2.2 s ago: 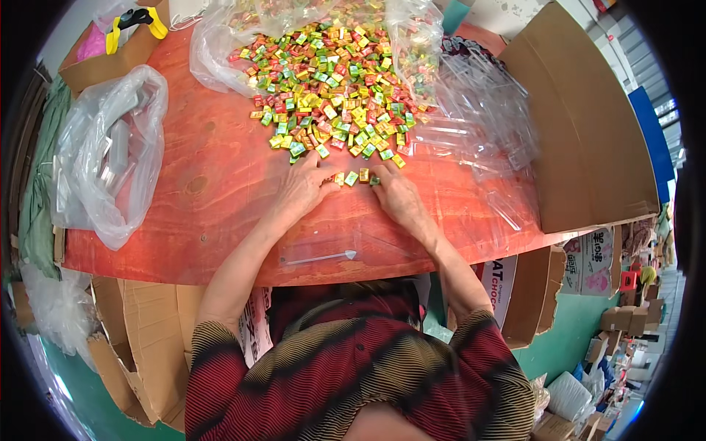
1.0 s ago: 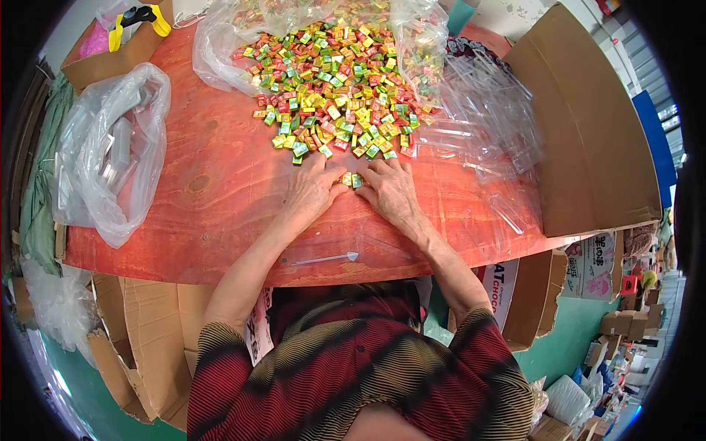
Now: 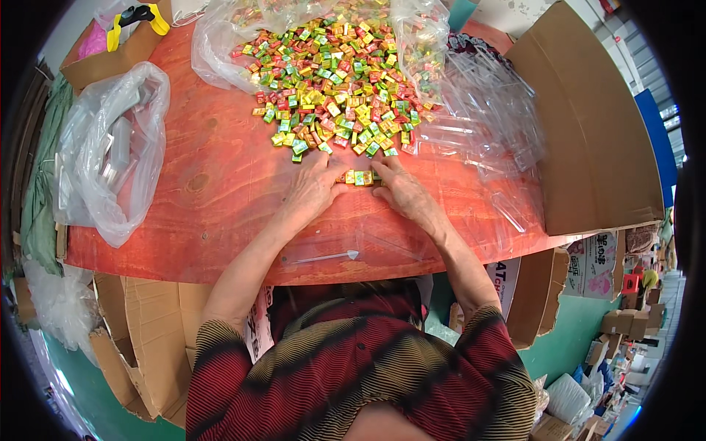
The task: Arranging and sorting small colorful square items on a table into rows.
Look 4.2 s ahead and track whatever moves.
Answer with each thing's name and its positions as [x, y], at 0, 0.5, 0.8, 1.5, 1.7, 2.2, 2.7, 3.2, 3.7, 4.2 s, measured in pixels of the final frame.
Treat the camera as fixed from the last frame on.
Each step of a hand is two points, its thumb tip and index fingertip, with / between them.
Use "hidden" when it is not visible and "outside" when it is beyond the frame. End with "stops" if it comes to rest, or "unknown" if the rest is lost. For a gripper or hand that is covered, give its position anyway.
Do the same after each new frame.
row of colorful wrapped candies: [356, 178] [353, 178] [350, 179] [349, 179] [347, 179] [350, 178] [346, 175] [319, 245] [319, 247] [294, 239]
narrow clear plastic tray: [320, 251] [320, 251] [320, 251] [320, 251] [320, 251] [320, 251] [320, 251] [319, 247] [318, 248] [294, 241]
left hand: [345, 191]/[346, 169] [341, 192]/[342, 172] [332, 194]/[337, 168] [330, 199]/[333, 164] [339, 193]/[343, 167] [342, 189]/[346, 169] [343, 185]/[343, 167] [315, 264]/[311, 238] [329, 276]/[310, 241] [325, 275]/[306, 233]
right hand: [379, 192]/[376, 167] [372, 192]/[374, 174] [378, 194]/[373, 169] [393, 189]/[390, 162] [369, 191]/[363, 170] [374, 187]/[370, 171] [367, 184]/[362, 167] [355, 255]/[343, 234] [346, 277]/[346, 243] [375, 253]/[373, 225]

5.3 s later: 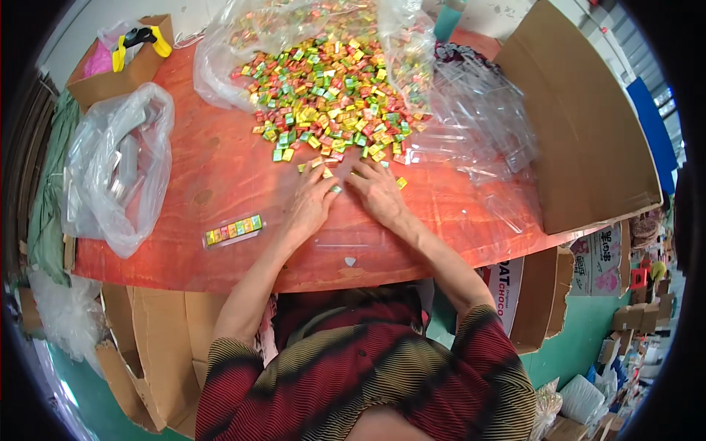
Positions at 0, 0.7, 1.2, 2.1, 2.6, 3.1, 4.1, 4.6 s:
row of colorful wrapped candies: hidden hidden hidden [341, 198] [355, 201] [352, 200] [355, 204] [361, 202]
left hand: [332, 196]/[334, 180] [316, 201]/[316, 185] [319, 201]/[317, 193] [343, 210]/[334, 191] [367, 215]/[365, 197] [358, 213]/[354, 195] [358, 216]/[354, 198] [357, 210]/[353, 193]
right hand: [359, 189]/[350, 179] [346, 203]/[348, 196] [343, 200]/[338, 193] [375, 202]/[368, 186] [379, 204]/[372, 188] [390, 207]/[384, 197] [386, 216]/[384, 200] [419, 199]/[422, 191]

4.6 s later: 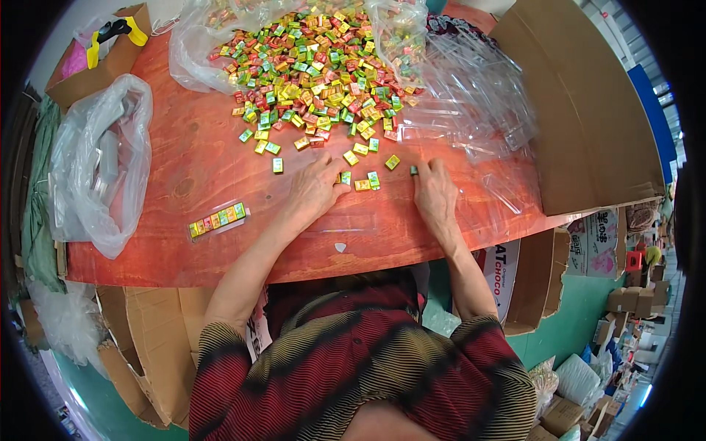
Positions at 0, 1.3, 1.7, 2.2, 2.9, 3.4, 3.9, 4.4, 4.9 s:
row of colorful wrapped candies: [351, 181] [348, 182] [342, 181] [329, 179] [346, 180] [343, 184] [337, 222] [331, 218] [323, 214]
narrow clear plastic tray: [340, 223] [340, 223] [340, 223] [340, 223] [340, 223] [340, 223] [338, 224] [332, 219] [324, 214]
left hand: [347, 190]/[342, 172] [348, 196]/[350, 171] [343, 194]/[344, 176] [333, 191]/[332, 172] [344, 192]/[345, 172] [333, 194]/[339, 176] [329, 242]/[326, 215] [344, 250]/[322, 203] [341, 247]/[314, 197]
right hand: [413, 177]/[415, 168] [390, 173]/[391, 157] [368, 190]/[361, 168] [340, 150]/[340, 140] [372, 192]/[368, 168] [364, 193]/[355, 173] [364, 245]/[362, 218] [354, 272]/[363, 219] [339, 265]/[339, 213]

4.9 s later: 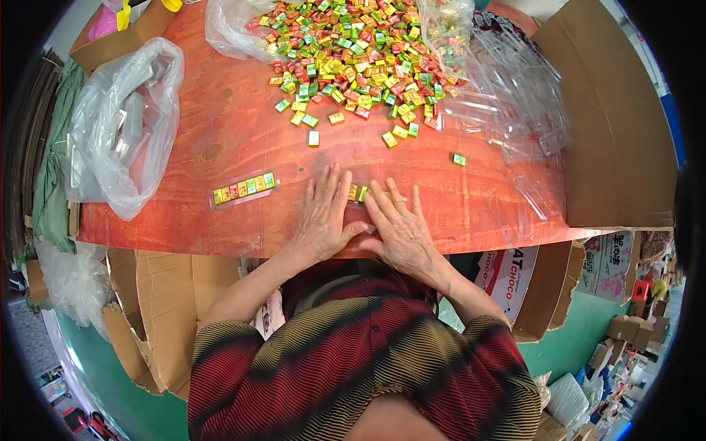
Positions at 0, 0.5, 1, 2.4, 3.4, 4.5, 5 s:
row of colorful wrapped candies: [357, 193] [353, 196] [352, 197] [199, 152] stops
narrow clear plastic tray: [357, 194] [354, 198] [355, 198] [199, 152] stops
translucent plastic bag of trays: [125, 126] [125, 126] [125, 126] [106, 135] [107, 139] [105, 132] [96, 135]
left hand: [369, 229]/[348, 175] [357, 232]/[344, 183] [368, 237]/[363, 190] [177, 131]/[176, 135] [98, 177]/[99, 179] [128, 160]/[114, 161] [174, 107]/[166, 91]
right hand: [363, 248]/[371, 194] [363, 252]/[366, 198] [376, 247]/[382, 194] [386, 205]/[381, 182] [401, 208]/[396, 191] [405, 216]/[397, 199] [404, 220]/[397, 203]

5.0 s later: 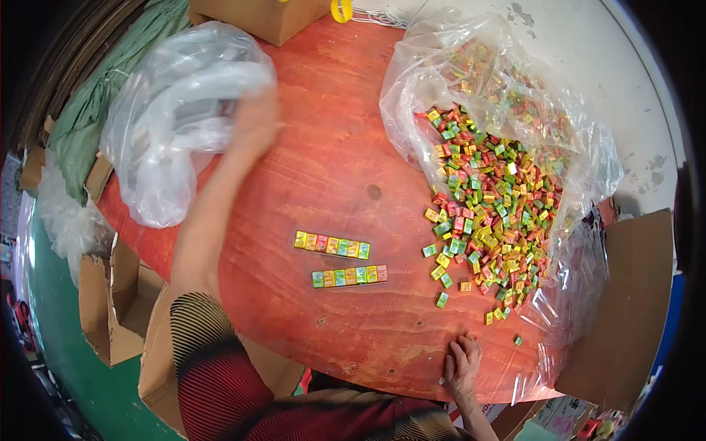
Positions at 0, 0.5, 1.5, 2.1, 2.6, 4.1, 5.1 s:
narrow clear plastic tray: hidden hidden hidden [473, 354] [441, 352] [419, 349] [423, 351]
left hand: [283, 126]/[282, 100] [243, 130]/[250, 113] [378, 276]/[388, 260] [448, 364]/[468, 353] [422, 360]/[428, 354] [405, 350]/[409, 342] [421, 278]/[427, 264]
right hand: [451, 359]/[455, 346] [449, 355]/[454, 342] [503, 366]/[513, 357] [511, 371]/[518, 370] [476, 370]/[478, 367] [476, 366]/[483, 359] [455, 268]/[457, 261]

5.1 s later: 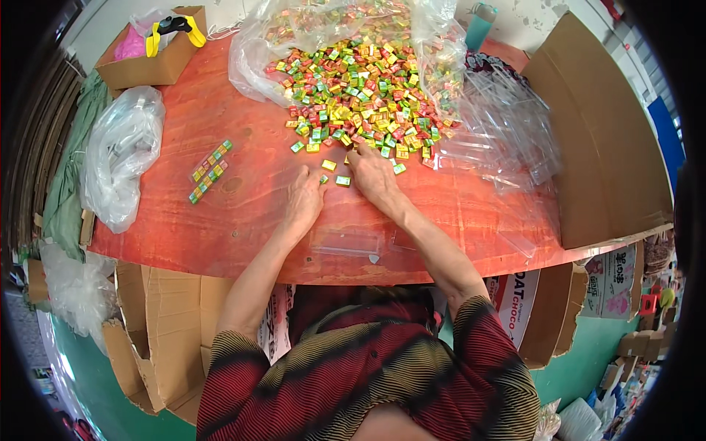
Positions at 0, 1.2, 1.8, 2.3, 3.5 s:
left hand: [327, 189]/[324, 175] [348, 193]/[347, 178] [335, 194]/[341, 175] [330, 205]/[326, 174] [361, 200]/[364, 183]
right hand: [356, 168]/[354, 162] [365, 193]/[369, 182] [373, 161]/[372, 156] [338, 190]/[344, 176] [385, 198]/[389, 183]

